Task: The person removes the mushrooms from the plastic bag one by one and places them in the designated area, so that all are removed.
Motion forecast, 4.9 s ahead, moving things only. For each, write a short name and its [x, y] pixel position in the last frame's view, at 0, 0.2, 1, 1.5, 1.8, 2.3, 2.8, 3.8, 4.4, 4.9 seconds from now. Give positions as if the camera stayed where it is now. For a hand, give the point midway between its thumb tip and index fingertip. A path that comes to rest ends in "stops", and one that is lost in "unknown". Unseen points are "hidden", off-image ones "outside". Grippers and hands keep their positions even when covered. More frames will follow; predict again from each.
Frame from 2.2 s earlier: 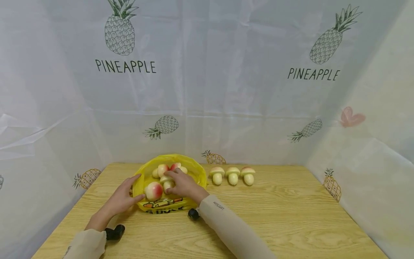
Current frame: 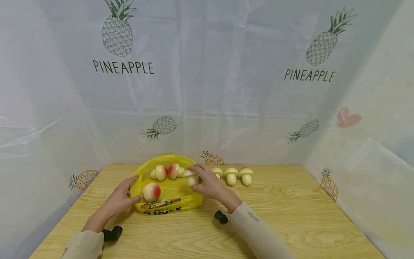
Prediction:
cream toy mushroom with reddish cap: [191, 177] [200, 176] [225, 175] [240, 174] [249, 173] [262, 170] [263, 172] [261, 175] stops
right hand: [189, 179] [197, 178] [224, 176] [239, 176] [249, 175] [264, 172] [265, 174] stops

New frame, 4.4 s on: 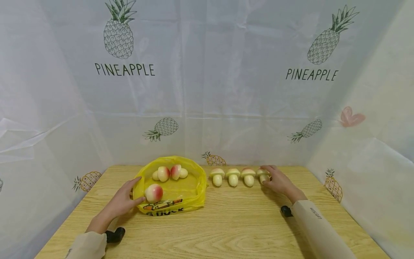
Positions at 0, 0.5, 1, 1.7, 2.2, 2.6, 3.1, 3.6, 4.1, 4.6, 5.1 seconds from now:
right hand: [264, 176] [265, 177] [265, 174] [244, 175] [226, 177] [215, 179] [203, 179] [189, 183] [181, 179] [176, 177] [175, 177]

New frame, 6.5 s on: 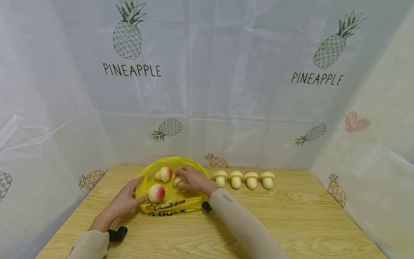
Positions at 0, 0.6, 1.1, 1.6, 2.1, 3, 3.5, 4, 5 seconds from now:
cream toy mushroom with red-tipped cap: [180, 181] [181, 182] [182, 182] [182, 181] [188, 179] [213, 178] [225, 178] [228, 183] [229, 192]
right hand: [175, 184] [178, 185] [178, 185] [178, 183] [184, 181] [211, 181] [224, 181] [225, 187] [228, 193]

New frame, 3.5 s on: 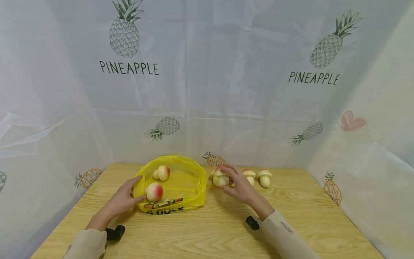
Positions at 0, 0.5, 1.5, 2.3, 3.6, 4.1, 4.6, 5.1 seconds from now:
cream toy mushroom with red-tipped cap: [222, 177] [225, 182] [226, 190] stops
right hand: [221, 180] [223, 186] [225, 192] [225, 192] [224, 190] [224, 185] [209, 181] [191, 181]

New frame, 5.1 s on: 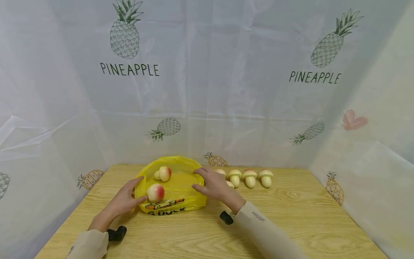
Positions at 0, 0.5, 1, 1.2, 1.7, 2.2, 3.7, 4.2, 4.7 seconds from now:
cream toy mushroom with red-blushed cap: [156, 192] [156, 192] [156, 192] [156, 192] [155, 193] [157, 192] [166, 187] stops
right hand: [192, 181] [176, 185] [160, 189] [155, 190] [150, 193] [153, 193] [164, 188] [164, 189] [169, 184]

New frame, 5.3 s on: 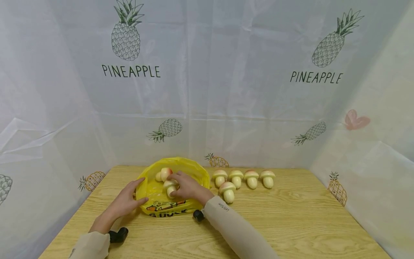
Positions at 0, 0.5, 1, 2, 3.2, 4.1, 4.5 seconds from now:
cream toy mushroom with red-blushed cap: [171, 189] [171, 188] [172, 185] [192, 182] [234, 184] [247, 187] [248, 189]
right hand: [166, 190] [167, 190] [169, 187] [189, 185] [235, 186] [248, 189] [249, 191]

